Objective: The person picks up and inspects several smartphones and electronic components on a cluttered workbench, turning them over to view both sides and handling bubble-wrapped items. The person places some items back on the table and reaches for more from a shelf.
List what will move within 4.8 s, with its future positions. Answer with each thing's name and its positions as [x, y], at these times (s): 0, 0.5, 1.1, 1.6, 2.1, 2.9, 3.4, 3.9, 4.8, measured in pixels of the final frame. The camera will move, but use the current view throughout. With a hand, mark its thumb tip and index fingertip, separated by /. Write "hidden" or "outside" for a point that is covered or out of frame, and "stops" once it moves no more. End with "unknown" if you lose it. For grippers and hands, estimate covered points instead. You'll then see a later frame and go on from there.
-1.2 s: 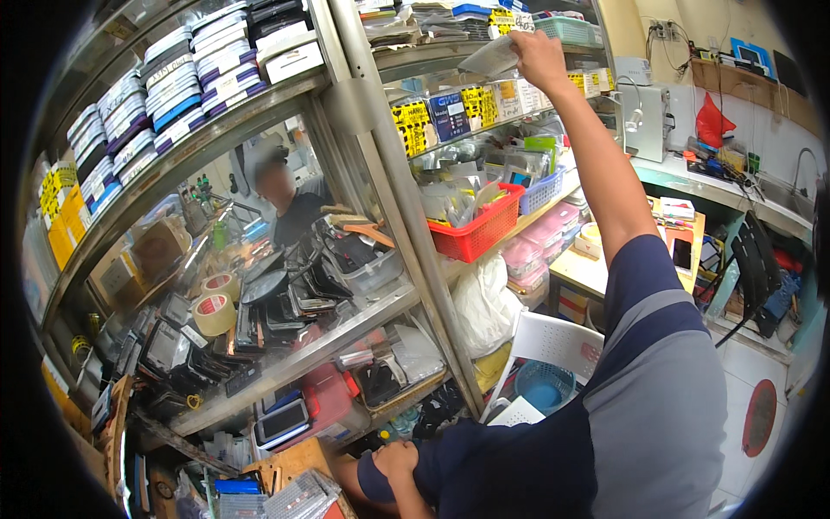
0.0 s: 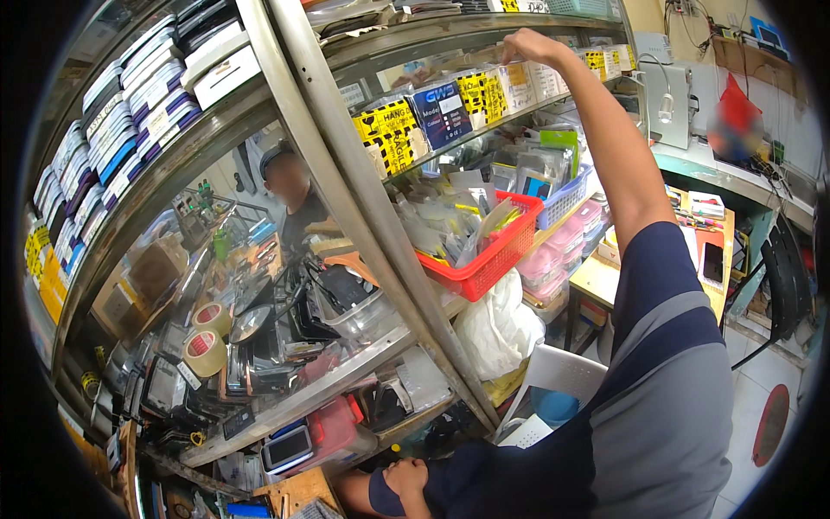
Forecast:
left hand: [417, 462]/[413, 465] [429, 449]/[427, 457] outside/[396, 512] outside outside outside outside outside unknown

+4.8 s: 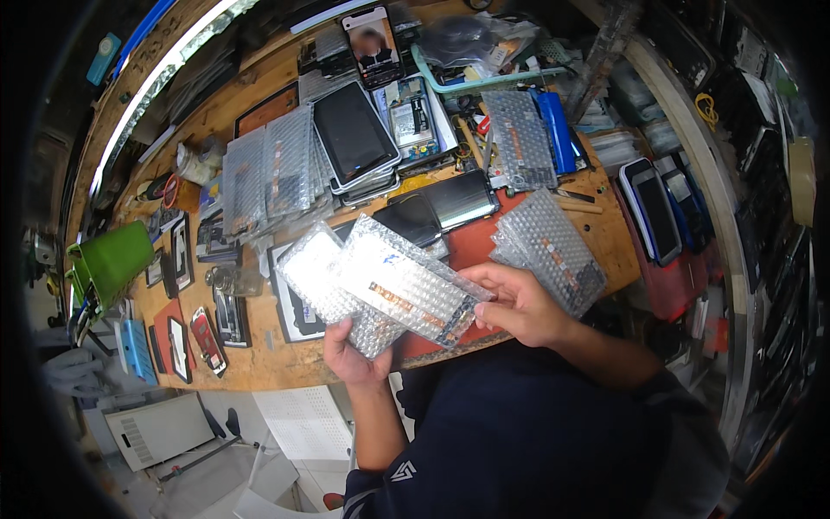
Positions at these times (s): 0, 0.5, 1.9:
bubble-wrapped screen with orange flex cable: [409, 282] [396, 289] [376, 286]
bubble-wrapped screen with white label: [324, 279] [319, 270] [295, 257]
left hand: [342, 323]/[347, 276] [369, 308]/[373, 272] [326, 291]/[362, 237]
right hand: [474, 311]/[452, 278] [453, 327]/[443, 320] [438, 323]/[436, 331]

